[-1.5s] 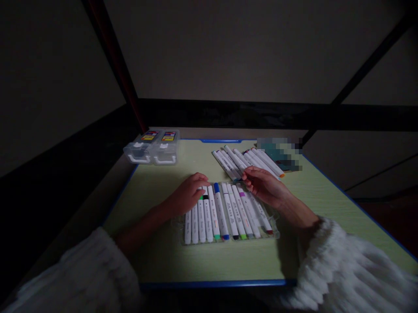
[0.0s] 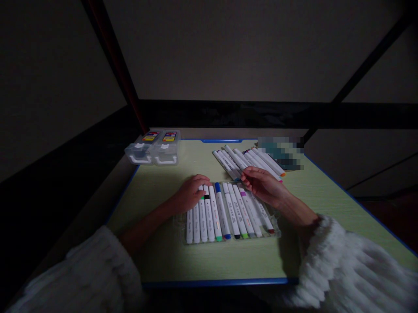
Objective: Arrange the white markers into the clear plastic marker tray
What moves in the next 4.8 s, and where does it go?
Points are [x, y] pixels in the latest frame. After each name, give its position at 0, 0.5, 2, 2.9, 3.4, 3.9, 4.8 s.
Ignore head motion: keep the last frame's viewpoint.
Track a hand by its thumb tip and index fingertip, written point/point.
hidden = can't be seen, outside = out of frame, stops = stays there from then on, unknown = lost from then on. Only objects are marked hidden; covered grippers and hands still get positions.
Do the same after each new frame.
white marker with mint green end: [216, 214] [216, 214] [213, 212] [195, 207] stops
left hand: [203, 191]/[212, 188] [202, 192]/[212, 189] [208, 186]/[207, 184] [208, 180]/[206, 180] stops
right hand: [243, 172]/[246, 174] [242, 171]/[246, 175] [244, 171]/[245, 173] [242, 178]/[241, 185] [242, 177]/[242, 185] [242, 177]/[243, 184] [238, 179]/[246, 180]

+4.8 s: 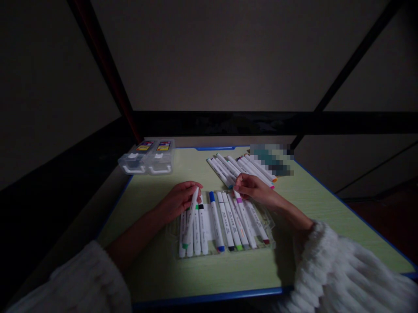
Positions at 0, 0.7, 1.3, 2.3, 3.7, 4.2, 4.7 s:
white marker with purple band and pink end: [245, 217] [230, 207] [215, 217] [211, 222] [215, 223] stops
right hand: [232, 187]/[240, 188] [237, 177]/[241, 180] [222, 187]/[224, 189] [217, 193]/[208, 191] [219, 196]/[208, 212] [215, 202]/[208, 217] [215, 203]/[209, 217]

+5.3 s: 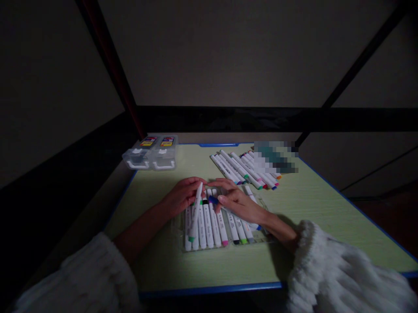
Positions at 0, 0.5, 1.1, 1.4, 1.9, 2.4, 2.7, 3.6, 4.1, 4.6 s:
white marker with mint green end: [196, 211] [196, 211] [196, 211] [195, 212] [196, 212] [198, 212] [198, 213] [194, 202] [194, 202] [200, 207]
left hand: [205, 184]/[205, 184] [206, 184]/[205, 184] [205, 184]/[206, 184] [205, 184]/[205, 184] [205, 184]/[204, 184] [205, 184]/[205, 185] [206, 185]/[205, 185] [194, 176]/[194, 175] [194, 176]/[194, 176] [200, 179]/[197, 181]
right hand: [217, 200]/[214, 214] [217, 201]/[212, 213] [215, 204]/[211, 214] [217, 199]/[210, 207] [226, 199]/[230, 200] [225, 214]/[233, 210] [227, 207]/[237, 206] [229, 211]/[243, 206] stops

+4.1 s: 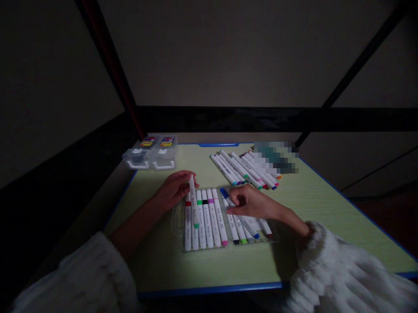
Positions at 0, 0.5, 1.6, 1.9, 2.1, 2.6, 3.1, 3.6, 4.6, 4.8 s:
white marker with mint green end: [194, 202] [200, 207] [206, 214] stops
white marker with blue caps: [240, 214] [241, 213] [241, 213] [242, 213] [242, 213] [251, 209] [250, 209] [242, 215] [236, 216] [236, 216]
white marker with grey end: [246, 228] [246, 228] [246, 228] [246, 228] [246, 228] [246, 228] [246, 228] [246, 228] [246, 228] [243, 213]
left hand: [193, 176]/[194, 176] [200, 179]/[197, 181] [206, 194]/[208, 189] [206, 195]/[207, 190] [206, 195]/[207, 190] [206, 195]/[207, 190] [205, 195]/[207, 188] [206, 193]/[207, 190] stops
right hand: [229, 211]/[242, 206] [230, 209]/[244, 205] [231, 208]/[243, 205] [235, 207]/[244, 205] [233, 207]/[244, 205] [239, 204]/[251, 202] [237, 205]/[251, 201] [233, 208]/[246, 206] [245, 187]/[239, 190] [242, 189]/[232, 190]

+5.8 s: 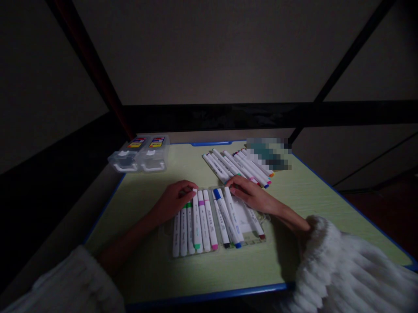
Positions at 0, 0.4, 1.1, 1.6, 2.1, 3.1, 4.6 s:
white marker with grey end: [234, 215] [236, 215] [244, 210] [245, 212] [242, 214] [240, 215] [239, 219]
right hand: [231, 189]/[226, 191] [230, 187]/[231, 189] [235, 182]/[238, 182] [233, 184]/[236, 186] [233, 185]/[236, 188] [236, 209]/[230, 190] [239, 200]/[240, 189]

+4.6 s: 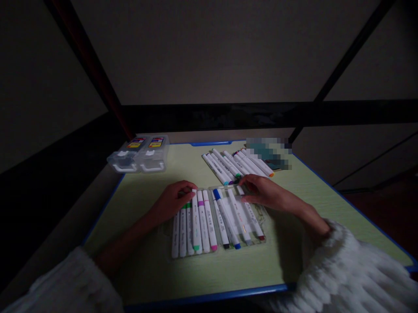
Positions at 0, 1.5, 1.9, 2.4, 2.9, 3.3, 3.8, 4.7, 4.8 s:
white marker with dark red end: [251, 215] [254, 220] [246, 218] [240, 221] [235, 219] [234, 221] [235, 222] stops
right hand: [240, 200]/[240, 189] [237, 186]/[245, 185] [238, 179]/[245, 183] [233, 186]/[239, 188] [230, 199]/[229, 189] [231, 209]/[226, 191] [231, 211]/[225, 193] [228, 206]/[221, 190] [225, 212]/[218, 190]

